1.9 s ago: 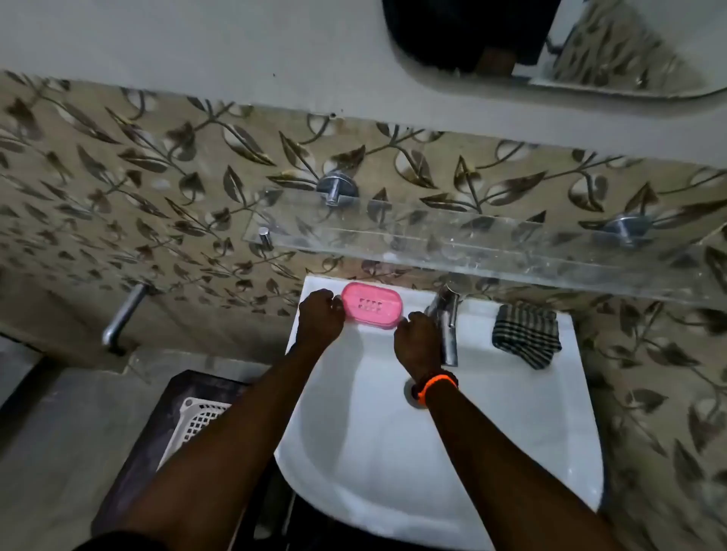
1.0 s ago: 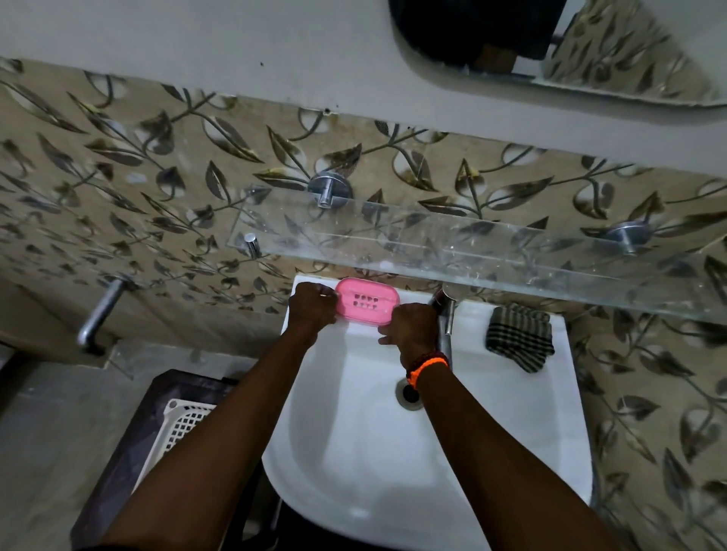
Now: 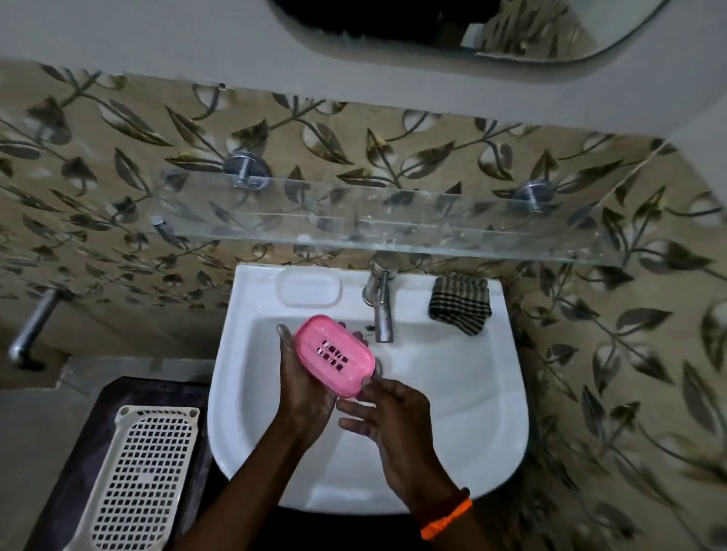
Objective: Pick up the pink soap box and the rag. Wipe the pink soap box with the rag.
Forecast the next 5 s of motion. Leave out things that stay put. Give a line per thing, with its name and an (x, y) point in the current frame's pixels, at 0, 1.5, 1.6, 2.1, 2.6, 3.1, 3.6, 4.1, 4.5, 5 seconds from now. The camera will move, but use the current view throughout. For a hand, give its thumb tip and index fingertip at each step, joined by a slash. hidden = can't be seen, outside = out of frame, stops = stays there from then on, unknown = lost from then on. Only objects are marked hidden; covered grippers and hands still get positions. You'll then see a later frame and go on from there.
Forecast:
pink soap box: (335, 356) (402, 372) (405, 376) (383, 373) (383, 388) (378, 399) (369, 401) (385, 406) (367, 395) (369, 373)
checkered rag: (460, 302) (473, 406) (462, 401) (395, 418) (411, 369) (399, 387) (387, 390) (406, 375) (398, 390) (399, 394)
left hand: (285, 326)/(341, 329) (373, 319)/(430, 352) (378, 318)/(430, 350) (352, 322)/(409, 337) (362, 323)/(414, 334) (362, 326)/(416, 341) (361, 325)/(417, 341) (363, 324)/(416, 346) (338, 310)/(398, 337) (332, 298)/(396, 324)
right hand: (364, 387)/(355, 384) (503, 332)/(508, 330) (472, 333)/(491, 334) (396, 418)/(371, 396) (410, 371)/(410, 359) (401, 385)/(392, 362) (391, 384)/(374, 362) (400, 381)/(409, 363) (400, 398)/(376, 379) (400, 412)/(377, 396)

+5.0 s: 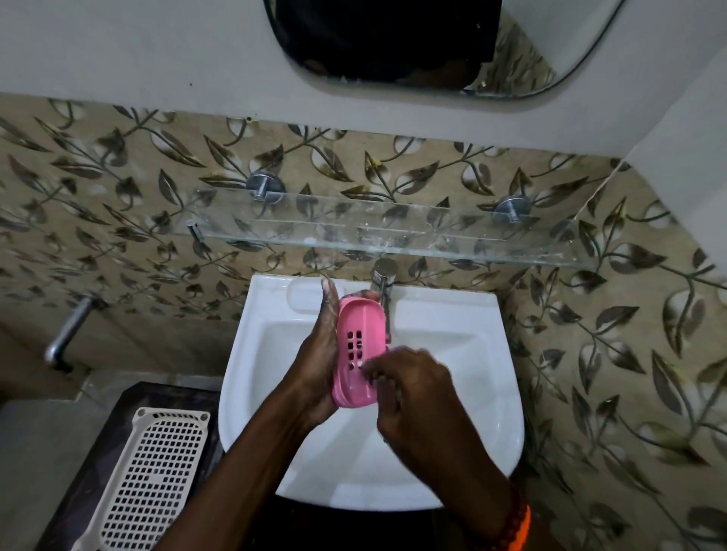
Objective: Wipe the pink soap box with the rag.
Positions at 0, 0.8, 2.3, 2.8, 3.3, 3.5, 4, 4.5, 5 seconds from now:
pink soap box: (359, 350) (360, 347) (359, 342) (355, 335) (346, 335) (349, 338) (355, 344) (360, 341) (349, 342)
checkered rag: (387, 373) (388, 376) (372, 388) (368, 408) (358, 406) (345, 428) (370, 395) (376, 369) (363, 416)
left hand: (328, 284)/(384, 310) (327, 277)/(392, 302) (341, 281)/(390, 309) (330, 271)/(375, 296) (303, 270)/(361, 292) (307, 270)/(363, 293) (314, 272)/(378, 302) (337, 270)/(392, 299) (327, 275)/(390, 303)
right hand: (386, 385)/(366, 371) (381, 372)/(368, 348) (378, 349)/(368, 335) (368, 391)/(342, 383) (357, 383)/(342, 375) (373, 394)/(348, 378) (368, 402)/(349, 383) (375, 374)/(364, 363) (369, 343)/(361, 330)

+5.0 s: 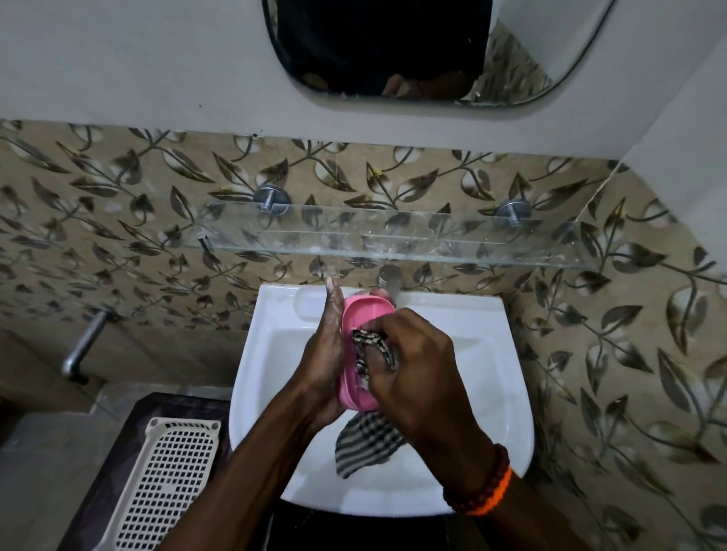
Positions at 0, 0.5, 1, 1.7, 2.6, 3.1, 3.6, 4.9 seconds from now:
pink soap box: (354, 347) (365, 340) (365, 361) (368, 384) (353, 373) (358, 378) (347, 346) (361, 351)
checkered rag: (369, 418) (370, 367) (379, 362) (385, 370) (379, 395) (390, 385) (367, 440) (370, 395)
left hand: (332, 281)/(394, 308) (333, 278)/(394, 309) (334, 288)/(385, 308) (349, 302)/(406, 327) (334, 295)/(383, 314) (333, 298)/(402, 322) (317, 301)/(346, 310) (332, 288)/(396, 322)
right hand: (374, 347)/(366, 334) (375, 361)/(365, 352) (386, 351)/(390, 344) (397, 340)/(399, 335) (387, 336)/(415, 334) (380, 330)/(393, 312) (385, 385)/(386, 378) (355, 352)/(347, 346)

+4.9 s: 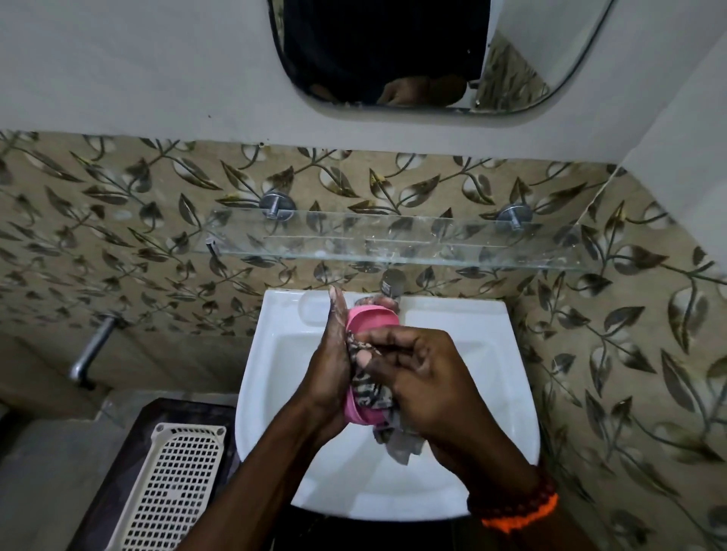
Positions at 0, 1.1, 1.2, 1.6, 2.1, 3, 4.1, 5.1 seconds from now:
pink soap box: (366, 352) (366, 371) (362, 347) (367, 370) (357, 368) (371, 372) (388, 369) (376, 358)
checkered rag: (375, 394) (383, 397) (372, 378) (376, 397) (375, 375) (383, 391) (429, 386) (403, 383)
left hand: (337, 291)/(400, 323) (339, 295)/(403, 320) (333, 290)/(397, 322) (337, 293)/(401, 324) (332, 296)/(396, 326) (343, 297)/(402, 329) (401, 376)/(396, 393) (399, 360)/(395, 373)
right hand: (361, 352)/(353, 346) (384, 334)/(381, 323) (365, 359)/(361, 354) (381, 351)/(377, 348) (367, 359)/(365, 359) (371, 380)/(366, 361) (419, 360)/(409, 344) (407, 368)/(393, 348)

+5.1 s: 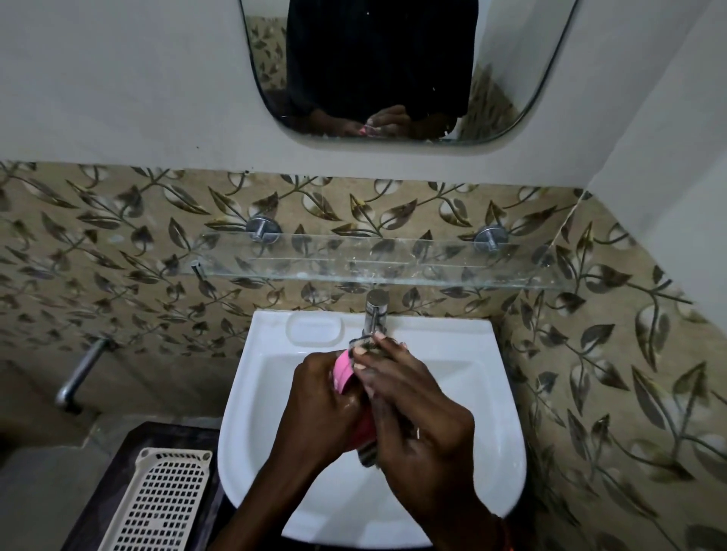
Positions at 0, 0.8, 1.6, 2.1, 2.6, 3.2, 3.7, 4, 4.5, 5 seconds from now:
pink soap box: (346, 376) (354, 361) (341, 379) (342, 368) (368, 387) (341, 393) (367, 387) (352, 396) (367, 404) (357, 387)
checkered rag: (371, 400) (362, 370) (426, 346) (386, 405) (422, 367) (454, 332) (404, 413) (400, 402) (429, 423) (406, 404)
left hand: (369, 378)/(365, 390) (364, 391)/(386, 390) (373, 362)/(376, 358) (361, 345)/(347, 347) (389, 378)/(381, 373) (364, 377)/(379, 401) (389, 383)/(390, 381) (387, 400)/(393, 411) (388, 413)/(377, 388) (386, 389)/(362, 402)
right hand: (376, 385)/(361, 366) (372, 399)/(347, 395) (384, 379)/(367, 366) (393, 369)/(397, 350) (409, 377)/(411, 329) (361, 382)/(355, 367) (403, 362)/(403, 349) (376, 388)/(376, 360) (401, 408)/(403, 377) (374, 383)/(407, 384)

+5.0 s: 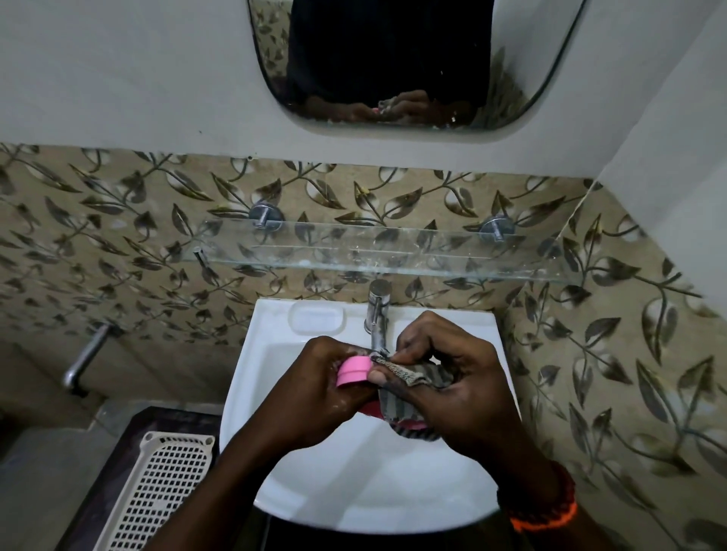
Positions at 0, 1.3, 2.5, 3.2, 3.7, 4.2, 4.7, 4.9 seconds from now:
pink soap box: (358, 375) (365, 378) (356, 411) (364, 407) (380, 377) (375, 373) (367, 367) (345, 338)
checkered rag: (407, 392) (420, 391) (398, 422) (407, 429) (430, 434) (431, 341) (426, 327) (365, 432)
left hand: (386, 377)/(362, 389) (384, 393)/(378, 377) (368, 419)/(341, 418) (377, 416)/(352, 421) (390, 361)/(384, 360) (388, 329)/(377, 305) (380, 327)/(377, 304) (354, 305)/(353, 289)
right hand: (375, 371)/(407, 372) (411, 353)/(399, 343) (368, 410)/(397, 390) (382, 407)/(410, 399) (477, 361)/(455, 368) (403, 333)/(395, 311) (408, 298)/(399, 288) (373, 364)/(361, 345)

